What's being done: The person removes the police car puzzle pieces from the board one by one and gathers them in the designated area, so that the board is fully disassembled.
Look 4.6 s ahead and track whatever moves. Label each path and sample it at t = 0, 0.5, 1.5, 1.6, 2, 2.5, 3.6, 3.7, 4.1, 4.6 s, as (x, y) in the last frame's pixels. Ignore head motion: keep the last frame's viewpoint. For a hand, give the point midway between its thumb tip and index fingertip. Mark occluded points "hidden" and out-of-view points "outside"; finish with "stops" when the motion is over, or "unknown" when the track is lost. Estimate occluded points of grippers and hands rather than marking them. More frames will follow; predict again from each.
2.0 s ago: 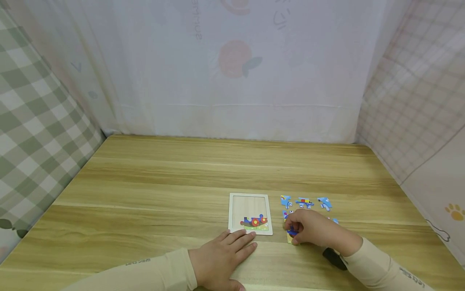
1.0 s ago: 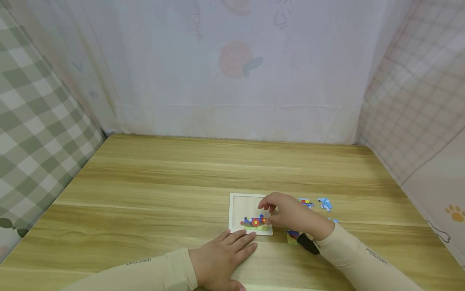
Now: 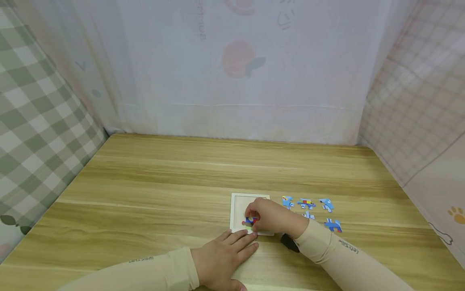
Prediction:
puzzle edge piece with red wheel and green strip: (251, 224) (250, 224) (251, 223) (251, 223) (251, 224) (251, 223) (301, 224) (303, 226) (312, 235) (314, 239)
right hand: (256, 227) (257, 227) (255, 224) (254, 224) (254, 223) (255, 223) (303, 223) (307, 225) (314, 235) (316, 240)

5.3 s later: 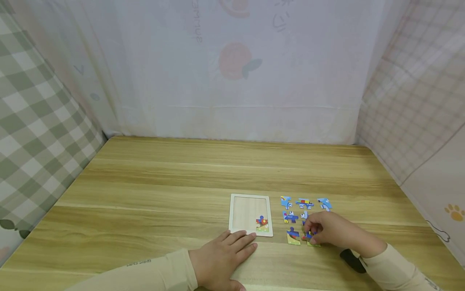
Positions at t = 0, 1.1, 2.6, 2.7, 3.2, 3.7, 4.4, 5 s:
red, blue and green corner puzzle piece: (262, 224) (262, 224) (262, 224) (262, 222) (262, 222) (262, 222) (263, 222) (269, 213)
left hand: (256, 270) (257, 269) (242, 217) (242, 217) unknown
right hand: (315, 242) (305, 234) (267, 226) (266, 227) (266, 230) (266, 229) (266, 227) (272, 216)

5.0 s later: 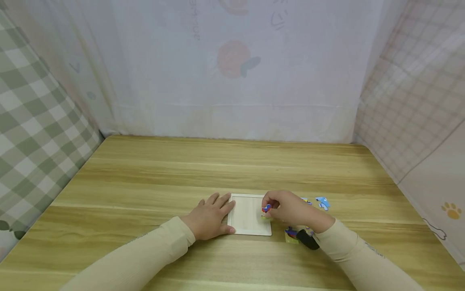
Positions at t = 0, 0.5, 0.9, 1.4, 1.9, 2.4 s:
red, blue and green corner puzzle piece: (267, 213) (292, 210) (312, 219) (327, 233) (334, 239) hidden
right hand: (270, 215) (295, 211) (314, 220) (329, 234) (337, 241) unknown

